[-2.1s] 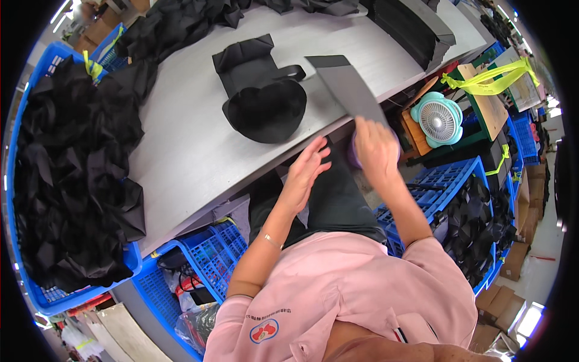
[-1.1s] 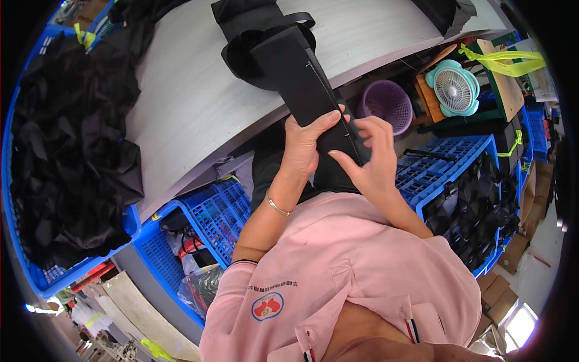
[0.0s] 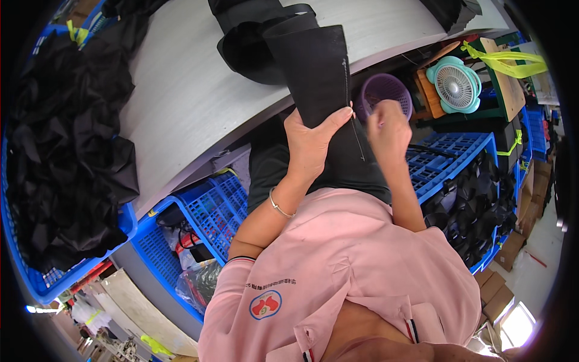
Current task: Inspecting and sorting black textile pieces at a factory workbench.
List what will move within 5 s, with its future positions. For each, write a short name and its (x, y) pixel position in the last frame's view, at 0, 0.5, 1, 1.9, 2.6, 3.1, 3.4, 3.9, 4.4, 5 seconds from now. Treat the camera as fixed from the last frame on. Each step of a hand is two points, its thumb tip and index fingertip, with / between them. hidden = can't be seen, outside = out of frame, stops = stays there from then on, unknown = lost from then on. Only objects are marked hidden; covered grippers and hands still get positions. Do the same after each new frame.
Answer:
black fabric sleeve with strap loop: (251, 38) (251, 38) (270, 19) (326, 49) (327, 60) (322, 62) (317, 61) (299, 52) (285, 45) (275, 47)
flat black insert panel: (326, 100) (335, 88) (325, 105) (337, 129) hidden hidden hidden hidden hidden hidden
left hand: (348, 112)/(342, 100) (329, 107)/(312, 89) (279, 77)/(282, 57) (308, 110)/(307, 77) (320, 115)/(324, 88) (321, 118)/(322, 88) (321, 121)/(314, 85) (273, 119)/(263, 97) (300, 114)/(307, 118) (263, 99)/(239, 90)
right hand: (380, 117)/(381, 110) (352, 133)/(347, 108) (328, 105)/(326, 83) (345, 70)/(337, 59) (345, 67)/(333, 61) (341, 68)/(328, 65) (342, 67)/(326, 65) (304, 89)/(296, 67) (287, 100)/(278, 75) (273, 103)/(276, 95)

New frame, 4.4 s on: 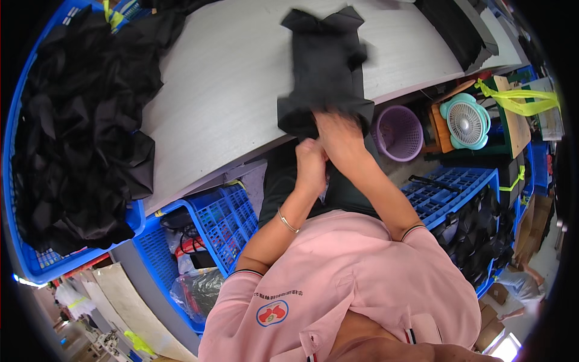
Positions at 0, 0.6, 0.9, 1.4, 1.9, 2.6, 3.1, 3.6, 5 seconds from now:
black fabric sleeve with strap loop: (326, 71) (315, 71) (317, 84) (306, 86) (310, 116) (343, 169) (454, 218) hidden hidden
left hand: (327, 138)/(333, 143) (296, 119)/(274, 106) (283, 131)/(276, 114) (357, 138)/(364, 132) (279, 121)/(290, 116) (312, 157)/(312, 138) (351, 151)/(344, 124) (280, 145)/(279, 132) (184, 68)/(186, 42)
right hand: (318, 123)/(314, 98) (303, 123)/(306, 116) (309, 132)/(308, 118) (318, 145)/(312, 133) (311, 187)/(309, 177) (357, 155)/(350, 148) (467, 215)/(468, 207) (442, 229)/(453, 229) (337, 121)/(329, 95)

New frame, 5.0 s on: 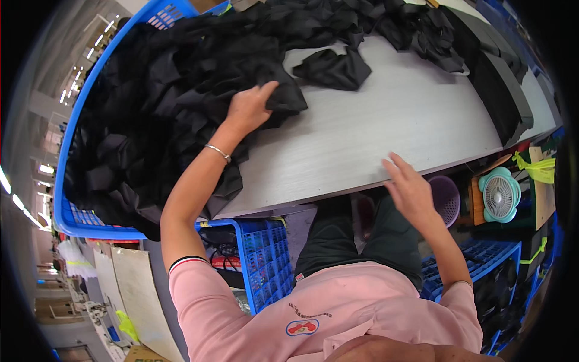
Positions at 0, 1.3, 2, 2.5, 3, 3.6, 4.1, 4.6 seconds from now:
black fabric sleeve with strap loop: hidden (368, 133) (384, 153) (394, 158) (424, 184) (360, 165) (416, 198) (389, 211)
heap of black fabric pieces: (237, 81) (265, 100) (264, 121) stops
left hand: (269, 107)/(276, 84) (250, 113)/(219, 87) (378, 154)/(382, 147) (422, 223)/(428, 216) (422, 262)/(426, 258) (350, 97)/(357, 103) (417, 191)/(417, 189) (368, 156)/(380, 160)
right hand: (389, 185)/(387, 161) (399, 148)/(408, 146) (387, 193)/(394, 188) (382, 187)/(381, 177) (406, 133)/(407, 125) (369, 228)/(370, 224) (421, 185)/(448, 161) (412, 191)/(402, 193)

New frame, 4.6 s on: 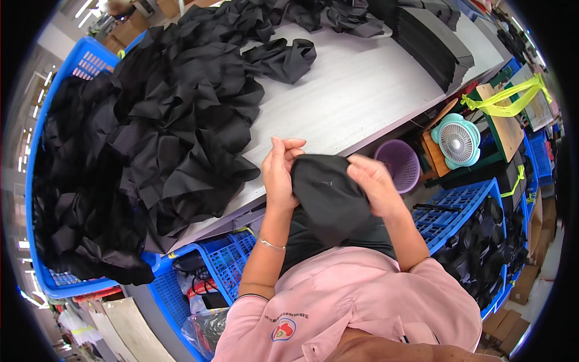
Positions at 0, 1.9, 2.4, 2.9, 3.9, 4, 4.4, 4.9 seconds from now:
black fabric sleeve with strap loop: (329, 195) (316, 191) (299, 193) (288, 187) (331, 130) (336, 128) (324, 118) (324, 121)
left hand: (289, 147)/(305, 147) (322, 206)/(320, 179) (329, 189)/(326, 159) (305, 181)/(311, 156) (320, 164)/(316, 154) (312, 167)/(313, 160) (326, 148)/(332, 140) (336, 155)/(336, 145)
right hand: (346, 168)/(338, 173) (353, 152)/(347, 156) (345, 177)/(342, 159) (349, 194)/(351, 192) (332, 172)/(338, 156) (346, 155)/(349, 142) (341, 147)/(344, 137) (334, 147)/(343, 139)

